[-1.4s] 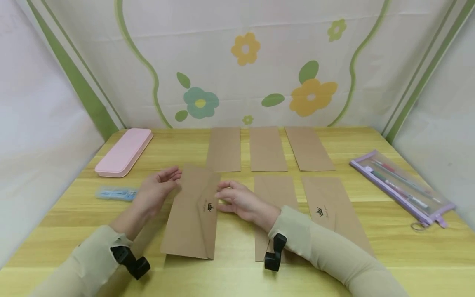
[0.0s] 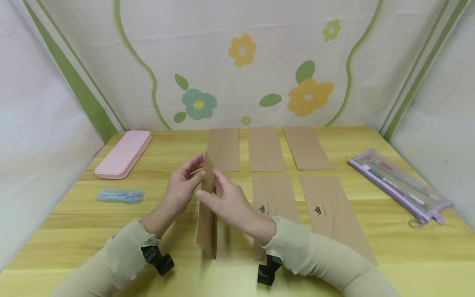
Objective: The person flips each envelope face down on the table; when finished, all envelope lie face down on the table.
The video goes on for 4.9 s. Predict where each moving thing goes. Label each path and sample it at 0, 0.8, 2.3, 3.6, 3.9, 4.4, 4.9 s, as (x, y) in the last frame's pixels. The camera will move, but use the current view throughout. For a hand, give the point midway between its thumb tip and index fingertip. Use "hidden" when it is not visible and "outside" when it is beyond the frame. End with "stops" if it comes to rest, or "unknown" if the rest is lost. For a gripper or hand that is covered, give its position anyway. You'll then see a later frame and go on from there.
brown paper envelope: (206, 206) (209, 202) (217, 184) (215, 208) (215, 211) stops
left hand: (202, 164) (199, 164) (189, 175) (194, 202) (195, 207) (199, 212) (200, 206)
right hand: (205, 179) (196, 201) (229, 181) (234, 202) (234, 208) (235, 210) (240, 205)

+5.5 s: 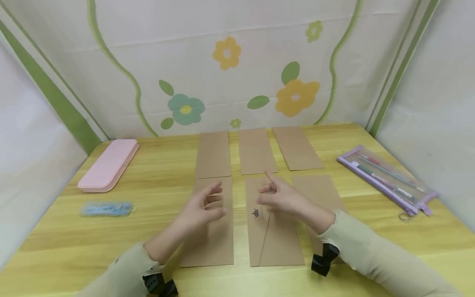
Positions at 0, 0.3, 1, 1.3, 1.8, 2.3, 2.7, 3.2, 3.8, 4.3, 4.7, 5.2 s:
brown paper envelope: (272, 219) (272, 219) (271, 220) (272, 220) (259, 214) (235, 217) (235, 216) (242, 212) (251, 211) (252, 211) (253, 209) (256, 197)
left hand: (223, 197) (239, 197) (248, 202) (246, 201) (235, 193) (215, 192) (216, 187) (232, 178) (248, 174) (248, 175) (246, 175) (235, 175)
right hand: (262, 184) (277, 188) (286, 195) (286, 196) (274, 195) (252, 199) (247, 200) (247, 201) (261, 188) (247, 202) (249, 204) (268, 193)

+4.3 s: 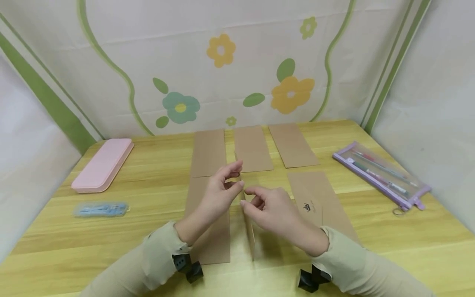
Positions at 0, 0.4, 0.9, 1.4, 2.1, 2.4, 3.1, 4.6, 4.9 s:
brown paper envelope: (247, 209) (248, 208) (252, 195) (256, 184) (254, 184) (253, 186) (261, 208) (263, 216) (263, 214)
left hand: (243, 173) (241, 173) (231, 173) (221, 177) (224, 175) (224, 176) (237, 196) (243, 209) (246, 209)
right hand: (242, 200) (245, 202) (264, 191) (277, 173) (277, 179) (277, 187) (278, 197) (278, 204) (279, 199)

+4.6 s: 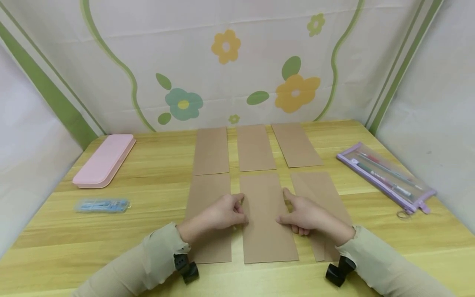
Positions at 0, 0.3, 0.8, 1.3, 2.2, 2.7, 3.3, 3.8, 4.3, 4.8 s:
brown paper envelope: (324, 214) (324, 214) (324, 214) (324, 214) (324, 213) (304, 208) (293, 203) (303, 205) (305, 202) (306, 202)
left hand: (245, 209) (248, 208) (277, 199) (295, 198) (298, 192) (282, 183) (279, 172) (299, 167) stops
right hand: (281, 204) (282, 199) (312, 175) (336, 180) (331, 181) (310, 181) (299, 182) (301, 183) (314, 171) (302, 190)

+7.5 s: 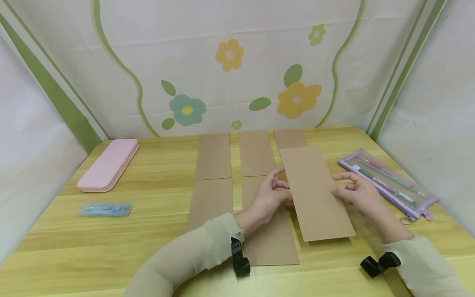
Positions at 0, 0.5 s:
brown paper envelope: (315, 192) (320, 209)
left hand: (290, 182) (295, 194)
right hand: (333, 185) (334, 195)

